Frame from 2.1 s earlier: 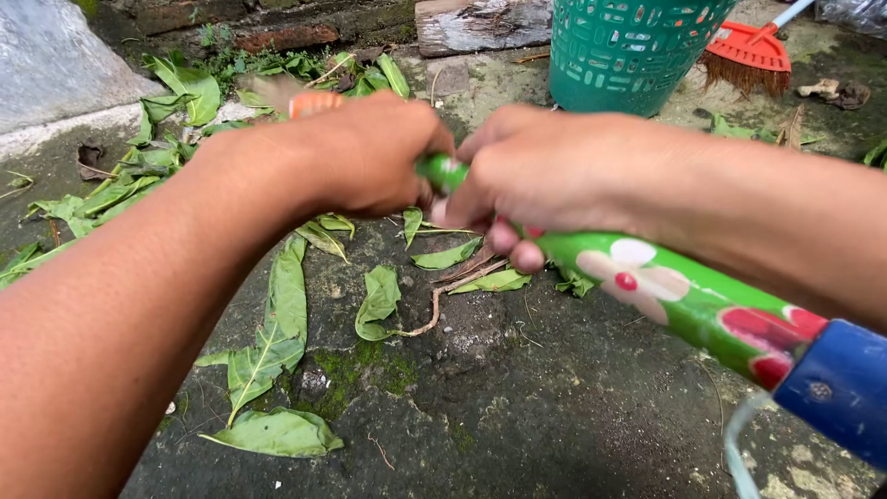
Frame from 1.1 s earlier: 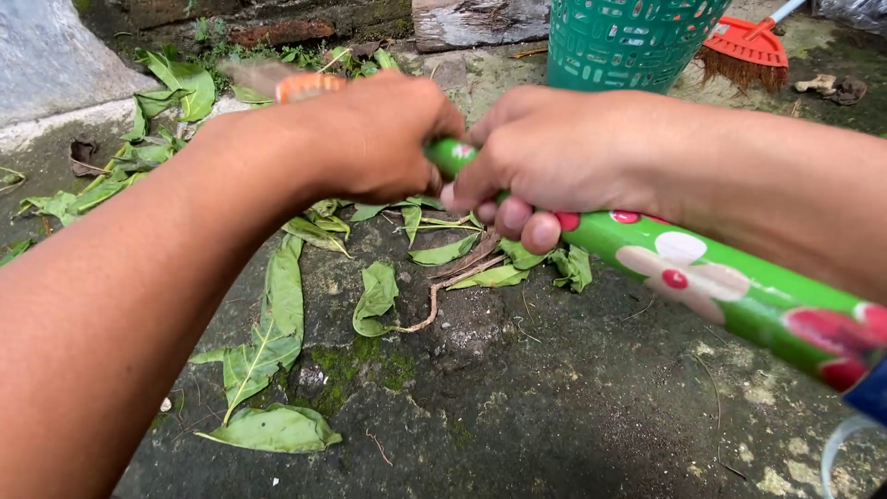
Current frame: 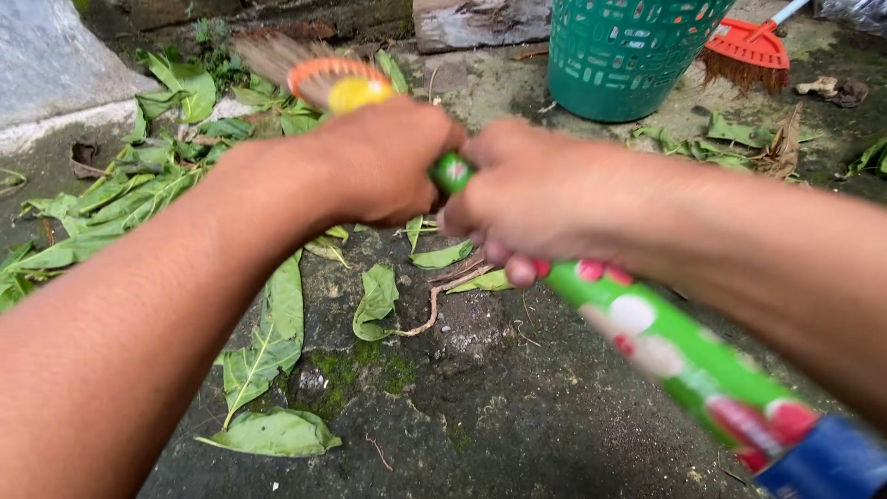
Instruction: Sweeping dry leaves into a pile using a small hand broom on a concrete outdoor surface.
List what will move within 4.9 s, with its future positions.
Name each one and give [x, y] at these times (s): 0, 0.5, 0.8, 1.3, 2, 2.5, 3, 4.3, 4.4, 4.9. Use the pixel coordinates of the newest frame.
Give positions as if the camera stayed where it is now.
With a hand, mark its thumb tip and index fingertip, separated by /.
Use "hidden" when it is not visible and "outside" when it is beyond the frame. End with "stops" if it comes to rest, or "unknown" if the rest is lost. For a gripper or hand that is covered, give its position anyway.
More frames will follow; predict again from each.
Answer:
hand broom with green floral handle: [452, 172] [452, 170] [451, 191] [452, 191] [454, 185] [456, 176] [457, 191] [456, 166] [446, 167] [352, 118]
left hand: [433, 197]/[454, 185] [426, 191]/[458, 177] [430, 222]/[455, 203] [426, 219]/[443, 209] [415, 209]/[434, 198] [434, 201]/[449, 186] [431, 210]/[454, 192] [432, 206]/[439, 178] [411, 185]/[430, 155] [330, 136]/[337, 117]
right hand: [433, 215]/[451, 226] [442, 225]/[449, 227] [464, 243]/[472, 241] [460, 248]/[466, 246] [444, 234]/[457, 227] [442, 228]/[465, 234] [445, 244]/[470, 241] [471, 237]/[447, 211] [441, 222]/[425, 168] [352, 168]/[355, 171]

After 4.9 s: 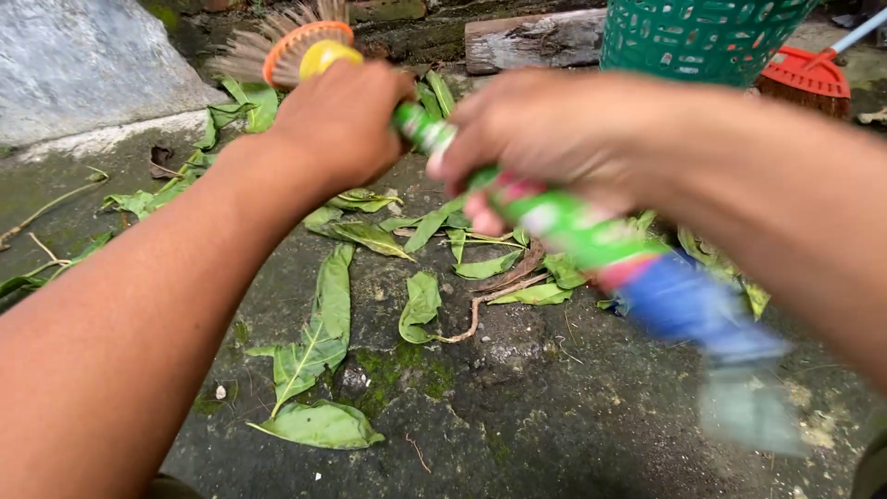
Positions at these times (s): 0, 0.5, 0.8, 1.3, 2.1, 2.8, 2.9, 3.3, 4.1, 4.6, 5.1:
hand broom with green floral handle: [423, 129] [443, 139] [444, 199] [455, 227] [494, 166] [477, 253] [487, 219] [515, 240] [522, 154] [485, 160] [455, 204]
heap of green leaves: [180, 180] [180, 180] [180, 180] [204, 190] [209, 184] [224, 184] [220, 178] [240, 178] stops
left hand: [397, 145]/[403, 128] [432, 179]/[428, 157] [433, 240]/[437, 216] [427, 264]/[427, 257] [463, 187]/[474, 172] [448, 258]/[453, 250] [455, 259]/[460, 235] [489, 256]/[484, 235] [487, 159]/[485, 154] [456, 170]/[458, 155] [427, 225]/[434, 203]
right hand: [426, 172]/[425, 176] [471, 154]/[471, 168] [473, 222]/[458, 230] [451, 257]/[459, 266] [471, 217]/[479, 219] [471, 277]/[483, 270] [498, 261]/[491, 251] [511, 270]/[523, 278] [519, 194]/[534, 185] [463, 200]/[482, 201] [436, 246]/[445, 241]

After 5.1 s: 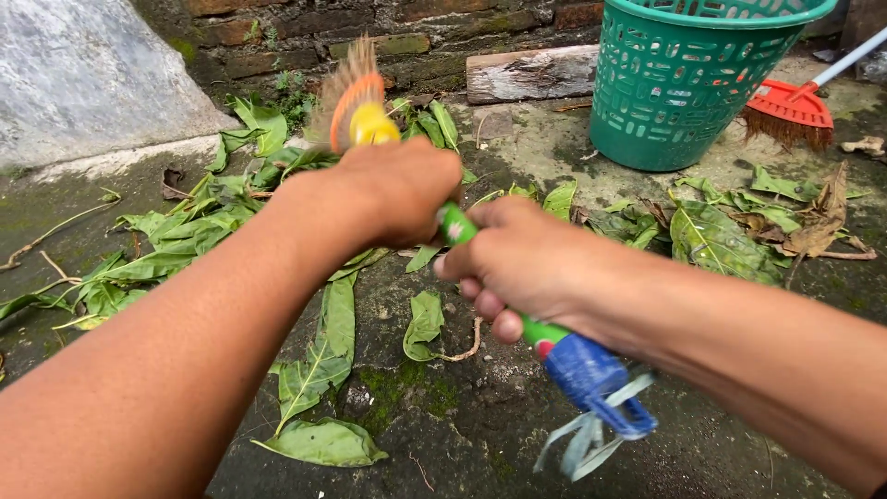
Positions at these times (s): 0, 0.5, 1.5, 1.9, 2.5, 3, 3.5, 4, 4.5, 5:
hand broom with green floral handle: [455, 225] [483, 199] [545, 159] [535, 166] [484, 178] [463, 181] [411, 221] [329, 234] [335, 259] [456, 240]
heap of green leaves: [229, 208] [229, 208] [229, 208] [229, 208] [229, 208] [229, 208] [229, 208] [229, 208] [303, 183] [221, 191]
left hand: [428, 246]/[435, 224] [461, 220]/[471, 207] [527, 185]/[540, 167] [510, 196]/[523, 187] [464, 197]/[471, 181] [438, 198]/[440, 184] [394, 248]/[395, 216] [317, 268]/[325, 244] [315, 294]/[334, 256] [435, 267]/[446, 234]
right hand: [437, 266]/[446, 261] [472, 225]/[491, 239] [535, 187]/[572, 199] [536, 205]/[549, 211] [470, 214]/[470, 212] [445, 215]/[450, 215] [403, 265]/[399, 221] [310, 270]/[323, 270] [317, 292]/[323, 294] [442, 273]/[445, 271]

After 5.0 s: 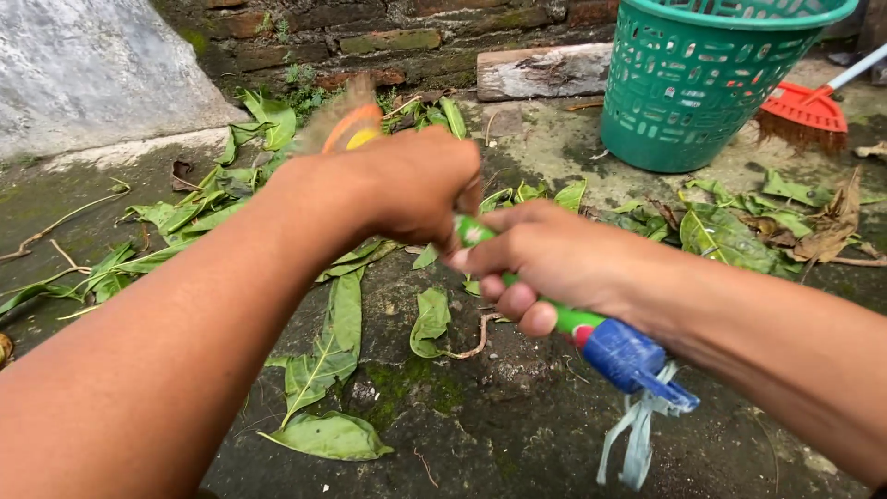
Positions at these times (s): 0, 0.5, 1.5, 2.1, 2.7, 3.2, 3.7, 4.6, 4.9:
hand broom with green floral handle: [471, 231] [525, 214] [517, 185] [488, 195] [442, 243] [421, 190] [386, 198] [399, 209] [412, 267]
heap of green leaves: [236, 194] [236, 194] [289, 178] [238, 159] [238, 159] [206, 201] [274, 249] [274, 249] [228, 208]
left hand: [450, 259]/[460, 225] [495, 243]/[508, 207] [506, 198]/[525, 174] [466, 223]/[480, 192] [418, 272]/[415, 245] [408, 205]/[410, 188] [377, 240]/[372, 201] [380, 239]/[389, 210] [387, 277]/[402, 253]
right hand: [458, 264]/[460, 262] [516, 247]/[518, 255] [504, 216]/[508, 224] [474, 235]/[469, 226] [433, 284]/[419, 275] [410, 227]/[407, 211] [376, 236]/[381, 239] [390, 249]/[392, 247] [395, 290]/[401, 296]

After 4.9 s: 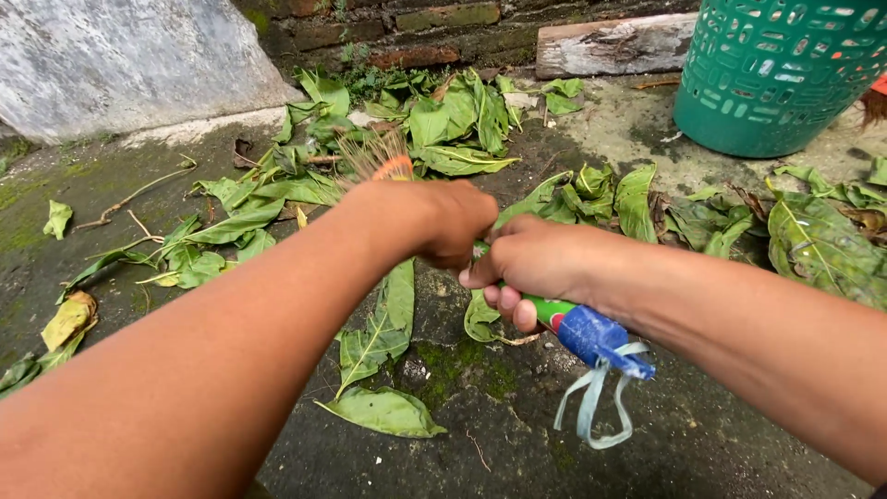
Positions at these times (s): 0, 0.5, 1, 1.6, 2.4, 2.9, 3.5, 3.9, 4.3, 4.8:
hand broom with green floral handle: [482, 252] [518, 257] [540, 230] [589, 159] [606, 210] [630, 162] [629, 120] [614, 127] [547, 217] [501, 238]
heap of green leaves: [312, 180] [337, 172] [330, 162] [321, 164] [360, 159] [355, 164] stops
left hand: [455, 260]/[470, 237] [496, 263]/[503, 240] [522, 272]/[528, 231] [579, 201]/[569, 166] [595, 237]/[594, 203] [624, 199]/[632, 174] [614, 164]/[628, 142] [599, 164]/[625, 128] [530, 249]/[544, 206] [475, 285]/[485, 237]
right hand: [466, 275]/[471, 281] [513, 289]/[510, 288] [539, 260]/[537, 262] [603, 194]/[606, 207] [610, 246]/[608, 249] [662, 193]/[686, 198] [636, 159]/[661, 163] [618, 168]/[622, 169] [546, 259]/[544, 255] [509, 289]/[493, 260]

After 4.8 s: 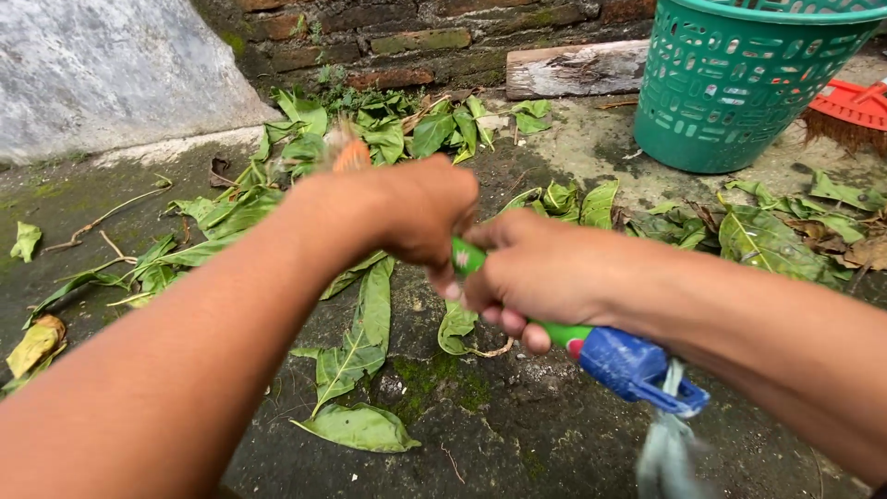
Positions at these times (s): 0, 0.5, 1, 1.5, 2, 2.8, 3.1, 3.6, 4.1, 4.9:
hand broom with green floral handle: [466, 256] [444, 273] [407, 269] [413, 297] [402, 290] [588, 230] [617, 232] [590, 312] [600, 360] [631, 350]
large spotted green leaf: [769, 247] [769, 247] [769, 247] [769, 247] [769, 247] [769, 247] [769, 247] [769, 247] [769, 247] [734, 259]
left hand: [442, 302]/[451, 255] [419, 311]/[427, 267] [386, 316]/[393, 270] [395, 342]/[400, 292] [377, 332]/[386, 288] [574, 277]/[570, 239] [603, 280]/[602, 240] [575, 304]/[584, 314] [621, 355]/[614, 352] [668, 345]/[664, 337]
right hand: [471, 306]/[458, 278] [441, 325]/[432, 308] [407, 322]/[398, 310] [423, 361]/[415, 289] [401, 343]/[388, 327] [589, 276]/[581, 274] [622, 282]/[612, 278] [554, 334]/[560, 344] [561, 361]/[567, 376] [570, 374]/[569, 390]

